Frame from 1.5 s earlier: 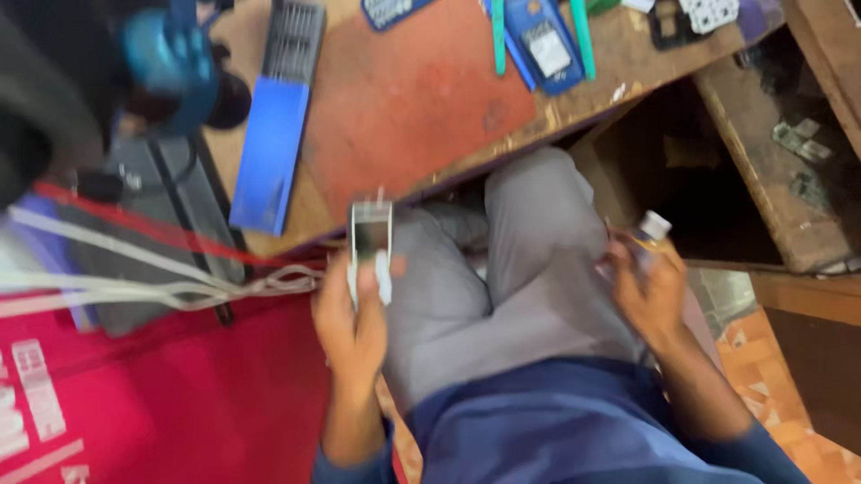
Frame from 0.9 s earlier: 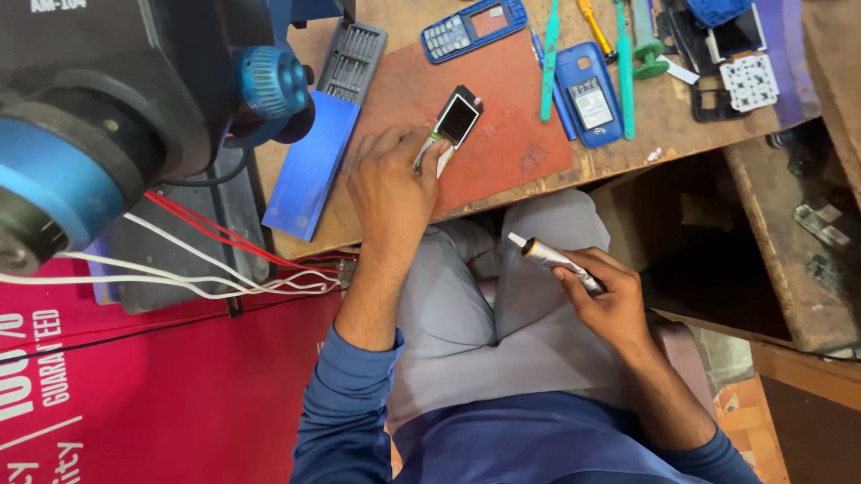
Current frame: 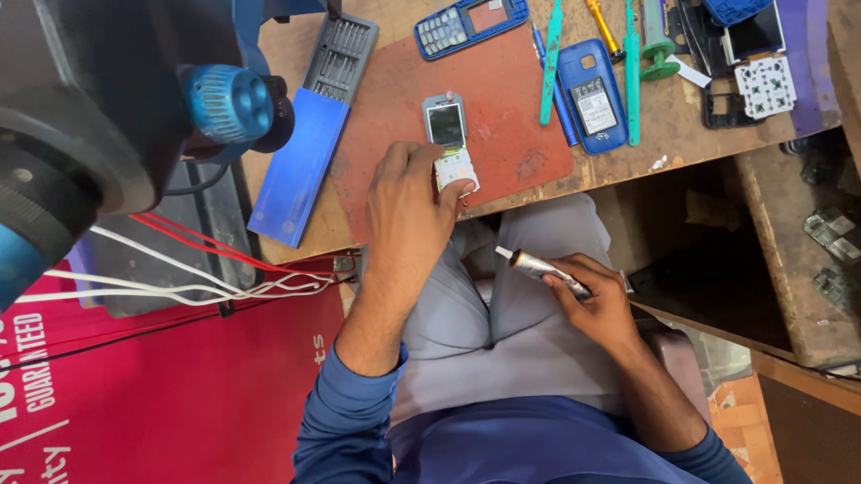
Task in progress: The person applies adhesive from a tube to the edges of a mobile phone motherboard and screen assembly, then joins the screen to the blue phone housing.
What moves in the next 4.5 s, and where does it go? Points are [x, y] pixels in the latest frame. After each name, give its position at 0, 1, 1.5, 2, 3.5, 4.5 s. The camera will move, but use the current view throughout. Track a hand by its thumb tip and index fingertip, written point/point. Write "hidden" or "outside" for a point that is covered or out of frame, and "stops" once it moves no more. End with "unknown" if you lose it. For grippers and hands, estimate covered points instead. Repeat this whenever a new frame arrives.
phone motherboard with screen: [451, 148] [397, 194] [408, 161] stops
yellow adhesive tube: [549, 273] [496, 265] [526, 263] [537, 272] [483, 269] [500, 216]
small white tube cap: [503, 251] [454, 247] [476, 246] [481, 267] [428, 269] [328, 140]
white keypad dome sheet: [456, 172] [499, 128] stops
left hand: [468, 186]/[441, 157] [406, 127]/[425, 103] [411, 188]/[421, 141] [446, 231]/[412, 180] [429, 242]/[421, 280] [342, 139]/[323, 125]
right hand: [549, 279]/[547, 262] [493, 264]/[498, 252] [533, 267]/[525, 243] [536, 274]/[532, 247] [498, 255]/[472, 255] [517, 211]/[498, 202]

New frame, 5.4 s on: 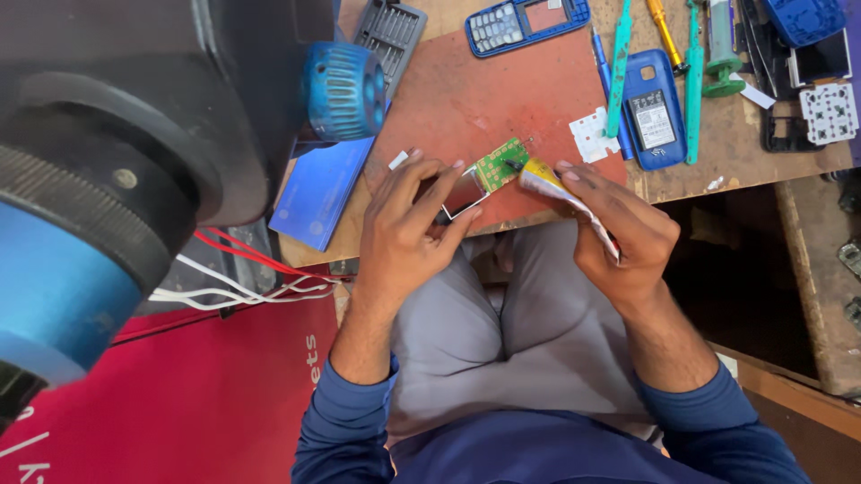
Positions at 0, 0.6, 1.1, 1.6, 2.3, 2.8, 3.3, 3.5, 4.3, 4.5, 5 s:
yellow adhesive tube: [570, 200] [572, 192] [567, 195] [573, 203] [569, 204] [573, 205] [554, 211] [554, 214] [543, 214] stops
right hand: [584, 191]/[572, 170] [587, 185]/[574, 164] [587, 193]/[571, 170] [582, 192]/[580, 177] [584, 202]/[574, 178] [584, 197]/[579, 182] [577, 206]/[562, 187] [574, 211]/[560, 190] [562, 209]/[550, 193] stops

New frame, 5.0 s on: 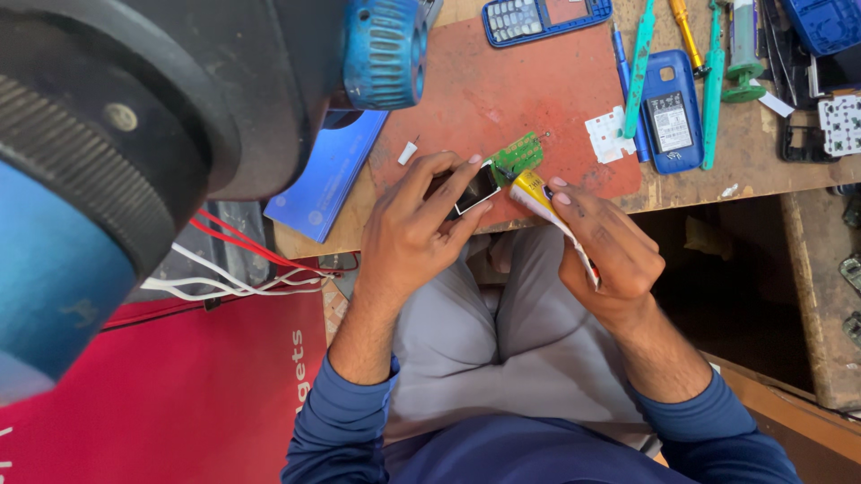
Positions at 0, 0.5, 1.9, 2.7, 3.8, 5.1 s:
phone motherboard with screen: [491, 172] [492, 172] [497, 176] [497, 174] [449, 191] [471, 201]
yellow adhesive tube: [554, 214] [557, 223] [572, 211] [674, 163] [753, 70] [753, 70]
left hand: [485, 206]/[475, 161] [486, 207]/[474, 160] [488, 209]/[480, 165] [490, 206]/[475, 159] [442, 217]/[440, 164] [467, 212]/[466, 158]
right hand: [578, 211]/[562, 190] [583, 218]/[565, 196] [590, 209]/[582, 186] [676, 172]/[694, 130] [607, 169]/[645, 121] [599, 165]/[645, 140]

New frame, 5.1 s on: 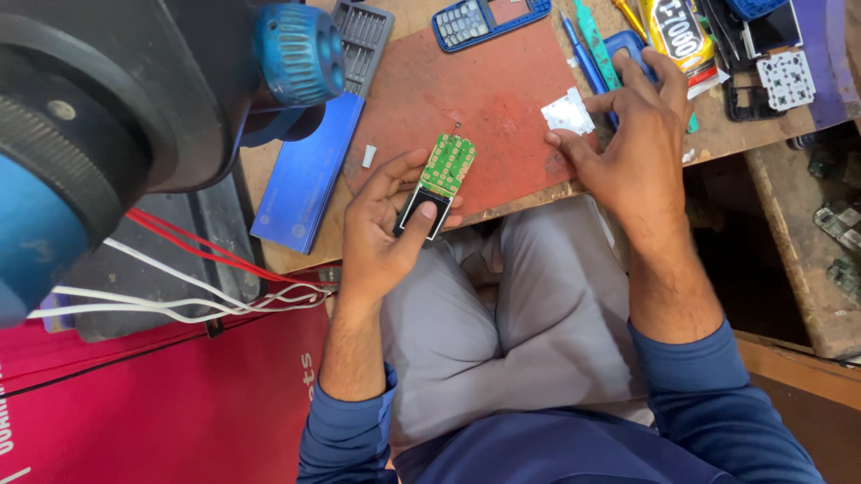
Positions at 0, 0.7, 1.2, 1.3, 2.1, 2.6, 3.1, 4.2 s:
phone motherboard with screen: [436, 191] [452, 209] [453, 215] stops
white keypad dome sheet: [568, 114] [515, 207] [481, 209] stops
left hand: [433, 201]/[426, 152] [459, 214]/[468, 174] [459, 222]/[472, 182] [460, 220]/[472, 181] [466, 213]/[478, 188] stops
right hand: [557, 145]/[595, 116] [527, 213]/[520, 187] [507, 204]/[504, 194] [509, 204]/[509, 192] [501, 204]/[508, 192] [504, 205]/[512, 193] [507, 201]/[520, 182] [521, 202]/[510, 197]

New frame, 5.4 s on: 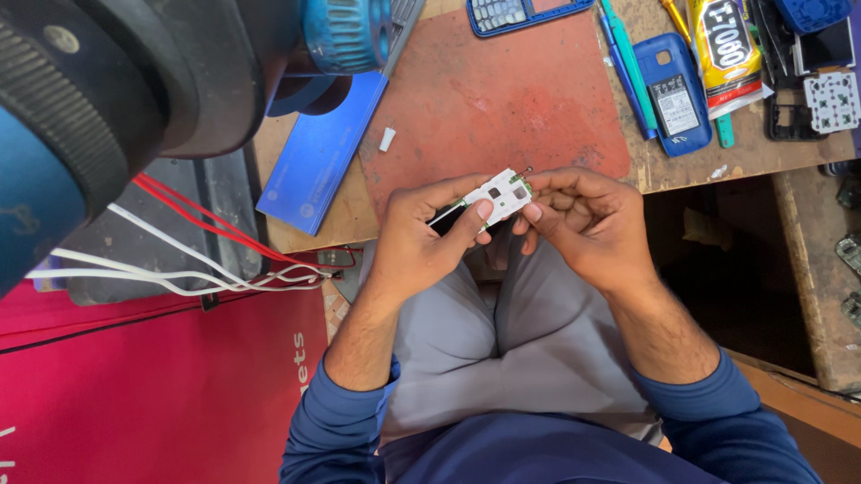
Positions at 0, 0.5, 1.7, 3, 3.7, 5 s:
phone motherboard with screen: [470, 208] [470, 208] [473, 220] [488, 229] [488, 238] [484, 176]
white keypad dome sheet: [499, 196] [500, 196] [503, 211] [514, 223] [513, 233] [514, 184]
left hand: [487, 205]/[493, 178] [487, 205]/[496, 174] [491, 216]/[500, 191] [499, 228]/[512, 199] [501, 231]/[508, 216] [455, 182]/[425, 128]
right hand: [531, 207]/[527, 183] [532, 205]/[528, 183] [532, 207]/[531, 188] [536, 223]/[535, 195] [526, 232]/[518, 221] [677, 150]/[717, 116]

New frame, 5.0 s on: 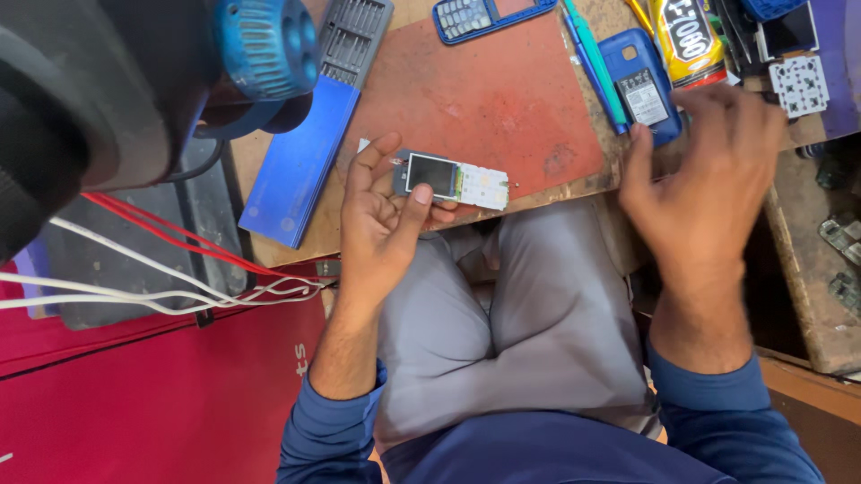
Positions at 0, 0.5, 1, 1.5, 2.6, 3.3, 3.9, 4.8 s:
phone motherboard with screen: [455, 180] [455, 178] [459, 177] [460, 215] [633, 138] [578, 164] [586, 160] [588, 167]
white keypad dome sheet: [484, 187] [484, 187] [487, 187] [490, 234] [651, 174] [597, 187] [601, 188] [606, 188]
blue inner phone housing: [772, 7] [772, 7] [633, 74] [485, 146] [501, 154] [492, 252] [485, 264] [469, 289]
left hand: [425, 188]/[394, 137] [427, 184]/[398, 135] [428, 184]/[405, 131] [416, 213]/[413, 144] [506, 158]/[508, 94] [477, 235]/[480, 210] outside [461, 302]/[398, 241]
right hand: [641, 143]/[675, 108] [651, 135]/[694, 100] [798, 23]/[807, 13] [536, 182]/[531, 165] [616, 163]/[654, 105] [572, 193]/[578, 139] [587, 185]/[596, 138] [578, 181]/[594, 130]

